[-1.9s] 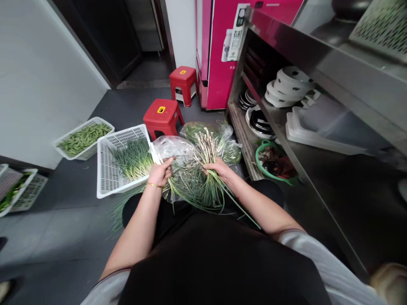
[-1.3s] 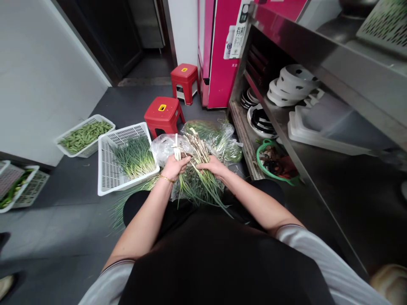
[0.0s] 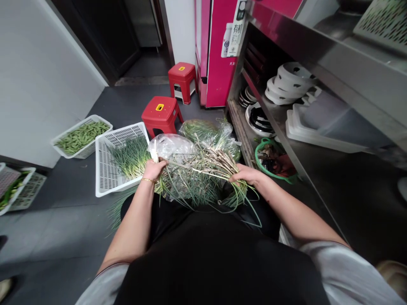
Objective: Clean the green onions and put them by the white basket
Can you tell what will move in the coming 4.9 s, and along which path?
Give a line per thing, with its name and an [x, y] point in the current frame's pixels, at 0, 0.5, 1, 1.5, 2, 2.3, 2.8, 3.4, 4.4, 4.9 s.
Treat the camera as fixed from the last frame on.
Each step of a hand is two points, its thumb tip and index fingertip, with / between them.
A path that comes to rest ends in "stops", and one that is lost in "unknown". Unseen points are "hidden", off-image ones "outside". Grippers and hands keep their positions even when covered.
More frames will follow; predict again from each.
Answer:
bunch of unpeeled green onions: [230, 171] [213, 170] [219, 170] [209, 168] [206, 169] [210, 171] [208, 172] [208, 169] [224, 162] [200, 171]
small bunch of peeled green onions: [158, 169] [170, 172] [170, 175] [168, 173] [178, 174] [178, 174] [177, 174] [169, 173] [165, 167] [181, 175]
left hand: [168, 162]/[162, 164] [176, 157]/[180, 160] [180, 159]/[178, 163] [176, 158]/[179, 161] [189, 165]/[184, 165] [186, 163]/[181, 164] [182, 159]/[177, 161] [176, 160]/[179, 161] [179, 160]/[172, 164] [195, 171]/[188, 173]
right hand: [231, 181]/[235, 182] [210, 180]/[214, 179] [214, 180]/[217, 179] [201, 172]/[205, 172] [197, 175]/[201, 174] [202, 177]/[206, 177] [200, 179]/[204, 179] [199, 173]/[201, 174] [214, 164]/[216, 163] [193, 175]/[197, 174]

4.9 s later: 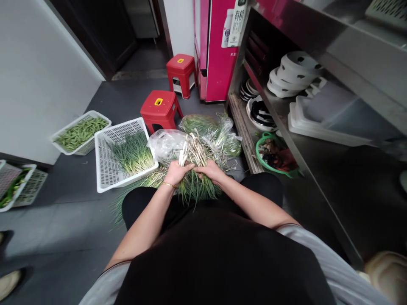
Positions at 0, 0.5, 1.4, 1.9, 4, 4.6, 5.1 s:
bunch of unpeeled green onions: [201, 166] [205, 164] [205, 164] [204, 164] [222, 163] [208, 163] [216, 147]
small bunch of peeled green onions: [181, 169] [182, 169] [183, 169] [183, 169] [180, 169] [183, 170] [188, 177]
right hand: [194, 169]/[198, 169] [196, 169]/[199, 168] [198, 170]/[202, 169] [195, 169]/[200, 169] [214, 167]/[219, 168] [200, 166]/[204, 166] [202, 148]/[206, 151]

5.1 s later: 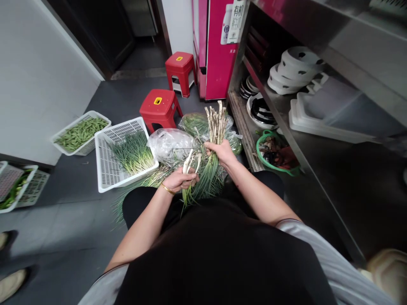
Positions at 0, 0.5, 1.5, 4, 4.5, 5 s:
bunch of unpeeled green onions: [215, 146] [193, 149] [213, 147] [201, 160] [227, 151] [199, 162]
small bunch of peeled green onions: [187, 176] [193, 177] [188, 176] [177, 162] [159, 163] [154, 166]
left hand: [197, 174]/[197, 178] [205, 174]/[202, 179] [199, 169]/[199, 173] [193, 153]/[183, 155] [173, 151]/[169, 151] unknown
right hand: [200, 147]/[205, 150] [189, 146]/[193, 143] [204, 147]/[210, 150] [191, 167]/[195, 164] [216, 151]/[222, 150] [185, 168]/[192, 167]

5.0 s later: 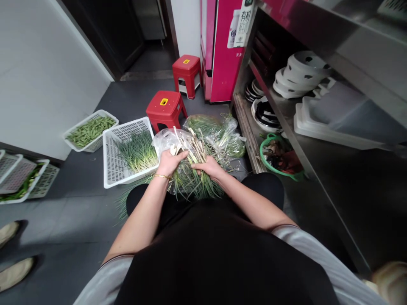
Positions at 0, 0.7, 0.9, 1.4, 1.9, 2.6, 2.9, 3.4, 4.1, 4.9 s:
bunch of unpeeled green onions: [201, 162] [232, 164] [239, 160] [214, 165] [215, 166] [220, 166] [234, 168] [219, 168] [204, 162] [204, 165]
small bunch of peeled green onions: [157, 163] [150, 166] [155, 167] [185, 173] [189, 175] [173, 171] [163, 169] [178, 171] [182, 170] [187, 173]
right hand: [188, 167]/[194, 167] [226, 171]/[230, 171] [230, 165]/[234, 165] [206, 173]/[210, 172] [207, 175]/[210, 174] [212, 174]/[220, 174] [228, 178]/[236, 177] [213, 179]/[219, 178] [195, 168]/[198, 164] [195, 171]/[202, 170]

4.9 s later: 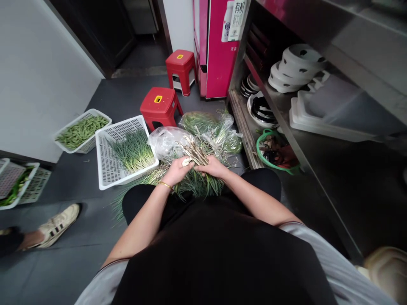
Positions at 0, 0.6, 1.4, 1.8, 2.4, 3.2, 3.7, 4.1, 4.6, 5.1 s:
bunch of unpeeled green onions: [202, 163] [205, 158] [210, 151] [199, 158] [204, 155] [196, 156] [194, 155] [193, 154] [192, 153] [199, 152]
small bunch of peeled green onions: [184, 171] [175, 174] [168, 170] [176, 165] [172, 173] [172, 182] [165, 188] [159, 194] [178, 174] [189, 172]
left hand: [195, 164]/[191, 165] [186, 167]/[183, 167] [179, 158]/[180, 163] [190, 156]/[183, 158] [183, 163]/[183, 163] [187, 180]/[184, 181] unknown

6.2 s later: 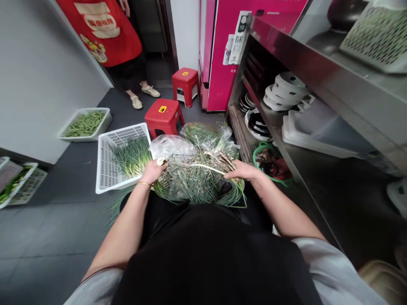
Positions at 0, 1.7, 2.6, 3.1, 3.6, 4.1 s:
bunch of unpeeled green onions: [231, 169] [203, 170] [203, 168] [205, 168] [239, 176] [204, 168]
small bunch of peeled green onions: [160, 172] [177, 174] [175, 176] [179, 175] [155, 170] [179, 169]
left hand: [167, 165]/[162, 169] [190, 168]/[183, 168] [184, 164]/[181, 169] [193, 173]/[187, 172] [165, 164]/[160, 164] [194, 163]/[191, 162]
right hand: [225, 178]/[231, 176] [190, 175]/[193, 172] [194, 172]/[201, 172] [195, 173]/[203, 173] [234, 183]/[233, 181] [197, 170]/[202, 170]

